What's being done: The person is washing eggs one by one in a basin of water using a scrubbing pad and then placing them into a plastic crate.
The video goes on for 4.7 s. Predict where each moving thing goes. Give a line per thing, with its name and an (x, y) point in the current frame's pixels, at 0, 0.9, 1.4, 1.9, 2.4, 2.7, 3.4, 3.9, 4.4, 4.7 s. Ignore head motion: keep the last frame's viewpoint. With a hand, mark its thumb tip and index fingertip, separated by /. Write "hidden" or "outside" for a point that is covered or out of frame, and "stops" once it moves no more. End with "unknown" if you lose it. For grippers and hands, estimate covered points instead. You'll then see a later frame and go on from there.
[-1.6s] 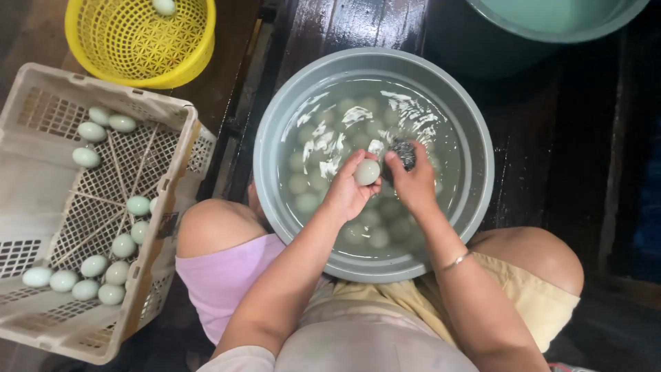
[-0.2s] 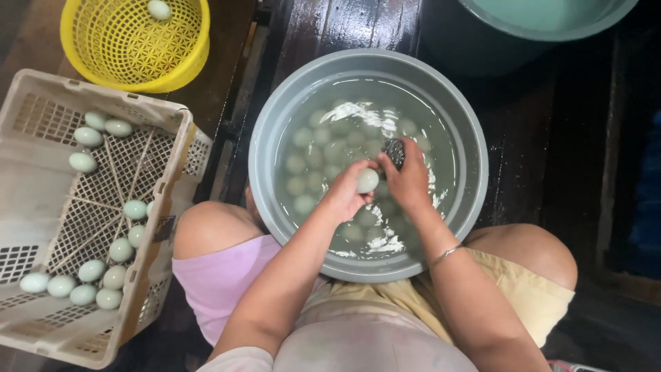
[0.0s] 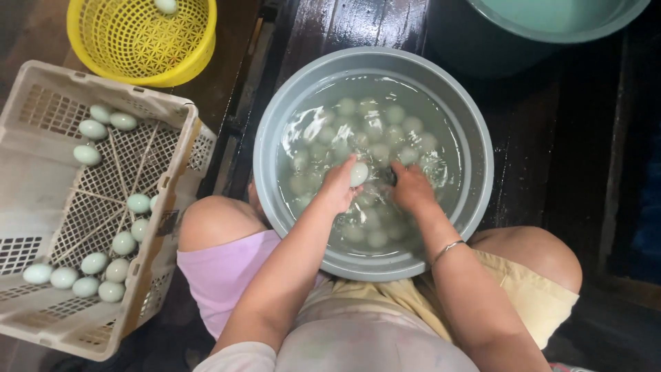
steel wool scrubbing pad: (389, 176) (389, 159) (394, 159) (374, 172) (397, 160) (394, 161) (373, 167) (398, 157) (385, 163) (389, 175)
pale greenish-white duck egg: (357, 174) (371, 187) (369, 181) (373, 184) (377, 186) (374, 186) (374, 183) (374, 181) (369, 182) (367, 176)
left hand: (355, 154)/(360, 162) (370, 162)/(377, 165) (363, 163)/(374, 165) (365, 154)/(370, 163) (374, 162)/(379, 178) (378, 159)/(381, 175) (360, 154)/(379, 169) (372, 160)/(377, 166) (367, 158)/(376, 162) (366, 158)/(368, 167)
right hand: (384, 188)/(392, 167) (373, 161)/(387, 148) (380, 166)/(400, 148) (361, 177)/(373, 160) (382, 160)/(398, 150) (378, 161)/(396, 149) (359, 167)/(371, 154) (384, 154)/(397, 151) (368, 162)/(385, 150) (383, 188)/(395, 170)

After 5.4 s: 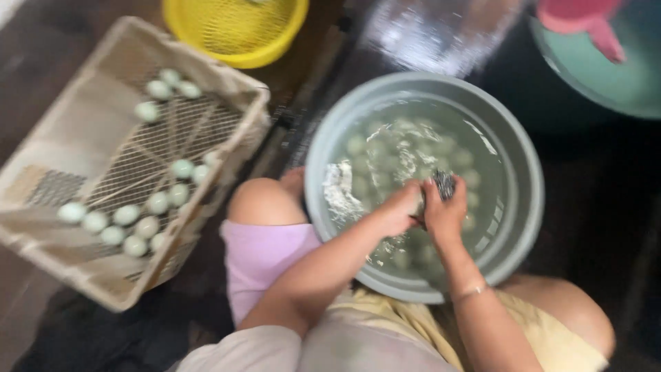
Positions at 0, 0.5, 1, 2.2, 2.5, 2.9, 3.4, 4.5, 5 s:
steel wool scrubbing pad: (443, 185) (439, 183) (418, 188) (427, 193) (438, 184) (429, 185) (431, 194) (443, 184) (418, 186)
pale greenish-white duck egg: (418, 203) (415, 200) hidden (400, 194) (400, 190) (403, 192) (406, 193) (414, 205) (414, 202)
left hand: (424, 177)/(429, 191) (416, 178)/(422, 191) (401, 167)/(410, 181) (408, 179)/(397, 184) (397, 171)/(399, 180) (408, 177)/(415, 185) (415, 176)/(412, 182) (422, 186)/(424, 196) (408, 165)/(415, 179)
right hand: (428, 180)/(450, 174) (423, 184)/(444, 177) (403, 189)/(421, 177) (418, 200)/(434, 192) (424, 176)/(439, 173) (413, 182)/(436, 172) (419, 200)/(436, 194) (428, 181)/(447, 176) (401, 185)/(419, 171)

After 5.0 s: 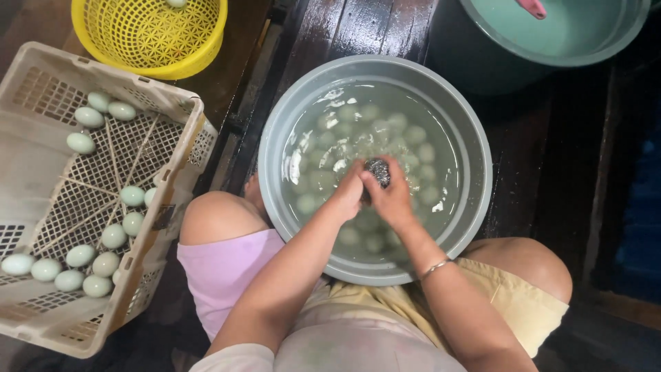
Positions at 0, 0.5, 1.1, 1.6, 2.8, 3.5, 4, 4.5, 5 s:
steel wool scrubbing pad: (377, 173) (401, 163) (401, 165) (397, 170) (390, 181) (382, 171) (391, 175) (392, 183) (394, 189)
pale greenish-white duck egg: (376, 189) (376, 187) (377, 189) (364, 177) (366, 177) (366, 187) (310, 150) (198, 76) (37, 218)
left hand: (365, 152)/(374, 165) (379, 163)/(384, 177) (379, 164)/(383, 176) (365, 162)/(360, 168) (375, 167)/(358, 165) (358, 156)/(375, 166) (360, 189)/(353, 176) (244, 77)/(233, 52) (67, 212)/(38, 202)
right hand: (360, 174)/(376, 157) (387, 162)/(404, 153) (387, 163)/(399, 158) (380, 169)/(397, 165) (379, 191)/(397, 178) (368, 169)/(385, 158) (376, 179)/(393, 169) (380, 189)/(396, 176) (382, 195)/(397, 184)

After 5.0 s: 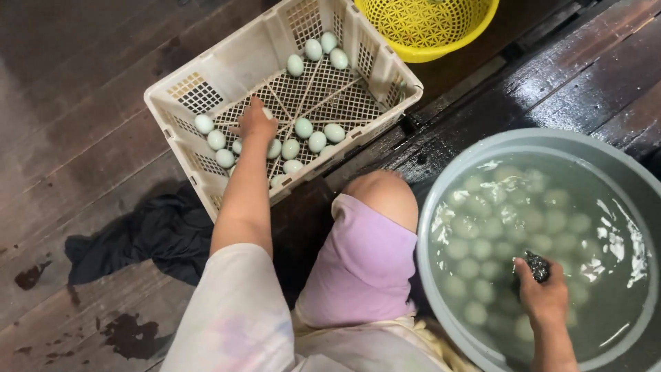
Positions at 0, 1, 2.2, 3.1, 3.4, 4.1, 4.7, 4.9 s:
steel wool scrubbing pad: (535, 267) (527, 267) (517, 251) (547, 249) (576, 249) (586, 247) (551, 249) (580, 248)
pale greenish-white duck egg: (264, 116) hidden (296, 153) stops
left hand: (273, 122)/(263, 105) (266, 138)/(257, 125) (440, 235)/(435, 229) (537, 228)/(542, 240) (546, 237)/(548, 243) (550, 242)/(552, 253) (547, 216)/(552, 231) (553, 228)/(553, 244)
right hand: (520, 264)/(540, 264) (514, 268)/(531, 266) (503, 256)/(523, 249) (560, 235)/(576, 243) (567, 238)/(584, 240) (572, 237)/(598, 242) (536, 237)/(564, 237) (550, 235)/(577, 236)

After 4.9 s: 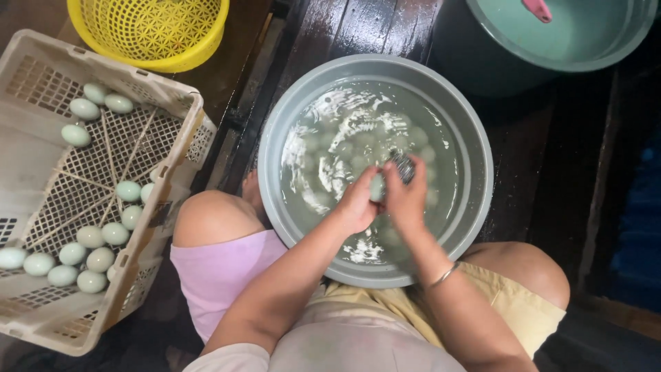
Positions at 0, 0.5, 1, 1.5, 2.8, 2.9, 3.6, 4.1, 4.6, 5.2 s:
steel wool scrubbing pad: (402, 167) (384, 176) (402, 165) (380, 183) (396, 170) (394, 170) (383, 179) (396, 170) (405, 163) (380, 180)
pale blue-green duck egg: (377, 187) (377, 188) (376, 189) hidden (376, 196) (374, 195) (364, 194) (372, 191) stops
left hand: (377, 161)/(386, 173) (373, 161)/(380, 174) (376, 163)/(385, 173) (372, 163)/(378, 175) (379, 168)/(379, 178) (377, 169)/(379, 177) (370, 162)/(372, 173) (375, 167)/(376, 173) (377, 160)/(370, 168) (361, 158)/(374, 163)
right hand: (377, 170)/(396, 158) (365, 177)/(390, 160) (389, 162)/(410, 153) (383, 171)/(407, 158) (383, 168)/(398, 157) (384, 167)/(401, 156) (386, 167)/(403, 154) (382, 170)/(402, 155) (390, 169)/(412, 151) (363, 182)/(386, 164)

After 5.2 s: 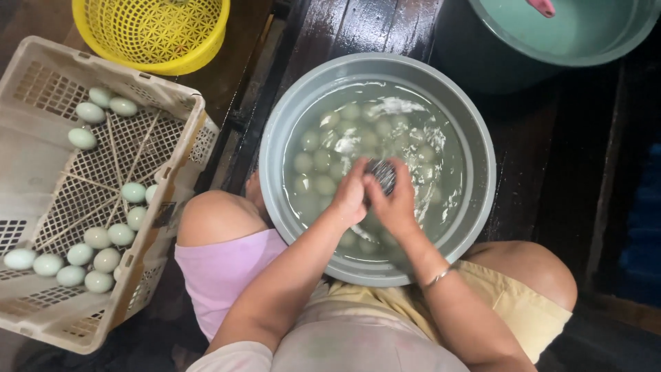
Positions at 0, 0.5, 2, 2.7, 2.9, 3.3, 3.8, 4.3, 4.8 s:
steel wool scrubbing pad: (381, 176) (395, 164) (398, 165) (409, 161) (384, 174) (399, 165) (395, 166) (402, 161) (393, 167)
left hand: (361, 154)/(375, 160) (358, 160)/(376, 170) (364, 154)/(379, 168) (363, 156)/(374, 169) (370, 155)/(375, 164) (382, 159)/(384, 170) (379, 161)/(382, 172) (377, 162)/(384, 171) (369, 157)/(382, 170)
right hand: (364, 178)/(387, 160) (377, 168)/(401, 151) (379, 166)/(405, 149) (391, 166)/(409, 151) (367, 177)/(387, 158) (384, 165)/(405, 151) (387, 162)/(406, 150) (391, 163)/(410, 149) (384, 164)/(404, 150)

